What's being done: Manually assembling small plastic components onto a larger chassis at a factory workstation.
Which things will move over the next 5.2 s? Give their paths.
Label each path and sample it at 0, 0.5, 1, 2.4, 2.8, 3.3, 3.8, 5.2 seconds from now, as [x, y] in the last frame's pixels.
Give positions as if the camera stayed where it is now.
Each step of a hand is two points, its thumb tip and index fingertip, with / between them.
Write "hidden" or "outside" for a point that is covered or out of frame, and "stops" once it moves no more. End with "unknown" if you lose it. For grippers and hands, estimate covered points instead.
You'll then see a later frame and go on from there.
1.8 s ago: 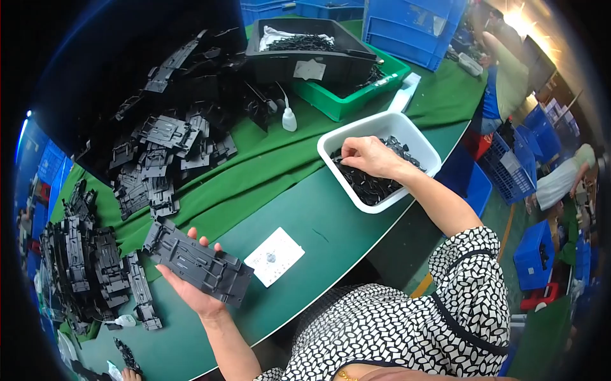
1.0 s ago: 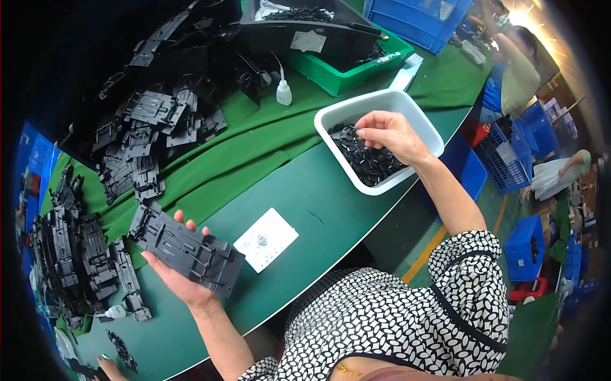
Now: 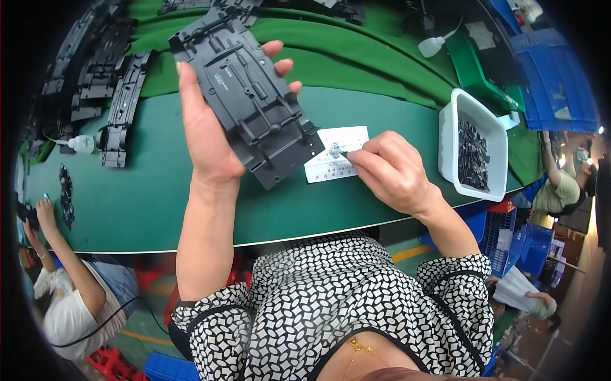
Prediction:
right hand: [360, 162]/[358, 156] [360, 171]/[353, 164] [363, 153]/[361, 147] [353, 167]/[353, 162] [347, 155]/[352, 151] [349, 157]/[349, 153] [348, 167]/[348, 165] [363, 162]/[368, 159]

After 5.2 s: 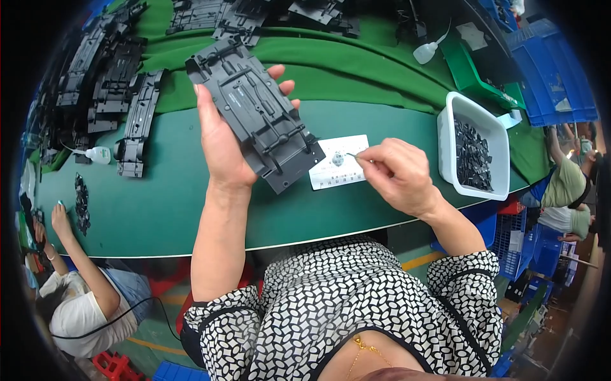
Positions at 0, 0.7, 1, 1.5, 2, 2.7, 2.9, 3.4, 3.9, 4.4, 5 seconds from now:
small black plastic piece: [351, 155] [347, 166] [351, 159] [345, 153] [346, 155] [347, 157] [349, 158] [352, 157] [359, 156] [368, 151] [341, 170]
right hand: [364, 165]/[368, 162] [361, 171]/[362, 170] [360, 164]/[364, 165] [354, 159]/[358, 159] [353, 161]/[359, 161] [358, 160]/[362, 159] [357, 162]/[360, 161] [361, 163]/[365, 162] [367, 160]/[371, 162] [376, 147]/[391, 155] [356, 167]/[353, 161]

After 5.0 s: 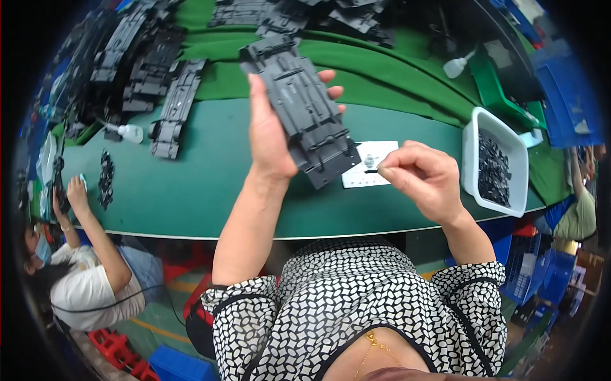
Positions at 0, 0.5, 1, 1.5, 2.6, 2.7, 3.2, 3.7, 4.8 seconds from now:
black plastic car chassis: [301, 110] [302, 102] [304, 102] [304, 101] [306, 101] [306, 101] [303, 100] hidden [298, 95]
small black plastic piece: [371, 171] [327, 177] [334, 180] [325, 181] [321, 179] [321, 179] [319, 180] [319, 181] hidden
left hand: [248, 79]/[313, 63] [252, 74]/[319, 64] stops
right hand: [385, 170]/[383, 164] [344, 179]/[337, 173] [357, 183]/[341, 182] [350, 186]/[335, 178] [347, 183]/[331, 176] [347, 184]/[331, 177] [348, 186]/[331, 178] [348, 188]/[329, 178] [343, 183]/[324, 173]

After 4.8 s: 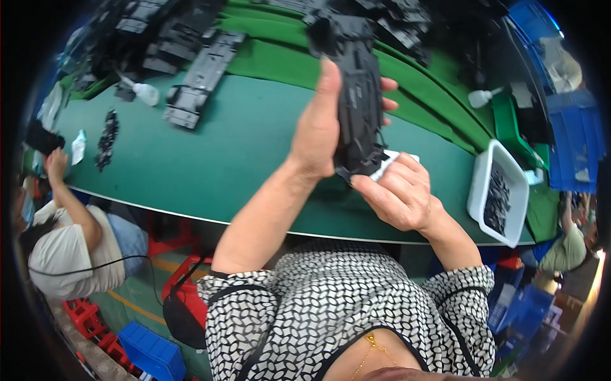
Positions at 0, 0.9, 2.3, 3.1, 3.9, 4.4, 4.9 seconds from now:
black plastic car chassis: [355, 98] hidden [338, 88] [323, 95] [302, 90] [208, 77] [201, 78]
right hand: [372, 189]/[361, 176] [368, 184]/[363, 179] [394, 207]/[397, 205] [393, 211]/[399, 210] [429, 209]/[433, 210] [427, 215]/[435, 213] [421, 212]/[430, 211]

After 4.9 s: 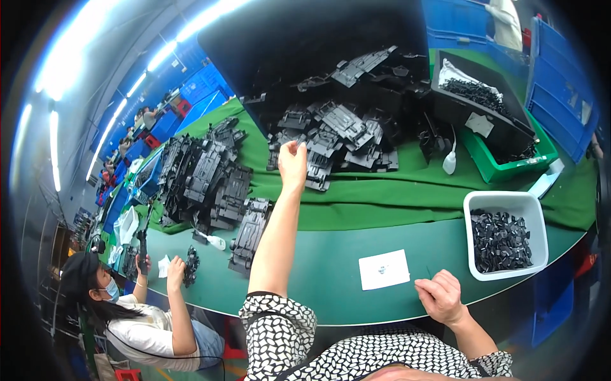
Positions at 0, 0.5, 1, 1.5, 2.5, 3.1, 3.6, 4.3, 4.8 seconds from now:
black plastic car chassis: [345, 124] [345, 119] [367, 171] [390, 237] [326, 251] [316, 239] [322, 239] stops
small black plastic piece: hidden hidden hidden hidden hidden hidden hidden [447, 255] [417, 258]
left hand: [305, 145]/[296, 144] [362, 144]/[363, 130] [354, 214]/[368, 202] [354, 281]/[360, 273] [297, 235]/[324, 211] [297, 217]/[320, 203] [301, 217]/[322, 203] [305, 218]/[325, 204] [306, 218]/[325, 204]
right hand: [419, 286]/[421, 283] [418, 286]/[420, 282] [428, 274]/[429, 265] [404, 252]/[389, 243] [501, 234]/[501, 231] [502, 237]/[505, 235] [505, 232]/[508, 229] [453, 256]/[450, 250] [422, 259]/[418, 249]

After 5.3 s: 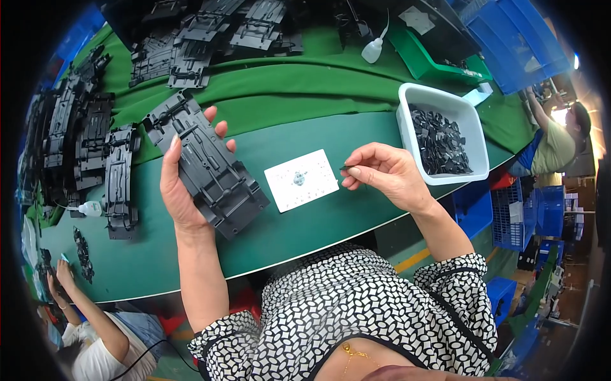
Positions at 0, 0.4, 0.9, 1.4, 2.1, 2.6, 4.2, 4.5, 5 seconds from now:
small black plastic piece: [346, 169] [340, 165] [315, 168] [307, 172] [309, 173] [308, 167] [311, 169] [305, 172] [302, 173]
right hand: [355, 169]/[346, 165] [349, 165]/[341, 159] [329, 168]/[325, 161] [330, 175]/[316, 170] [321, 167]/[316, 162] [317, 164]/[315, 158] [321, 168]/[319, 162] [316, 171]/[315, 167] [317, 171]/[313, 166]

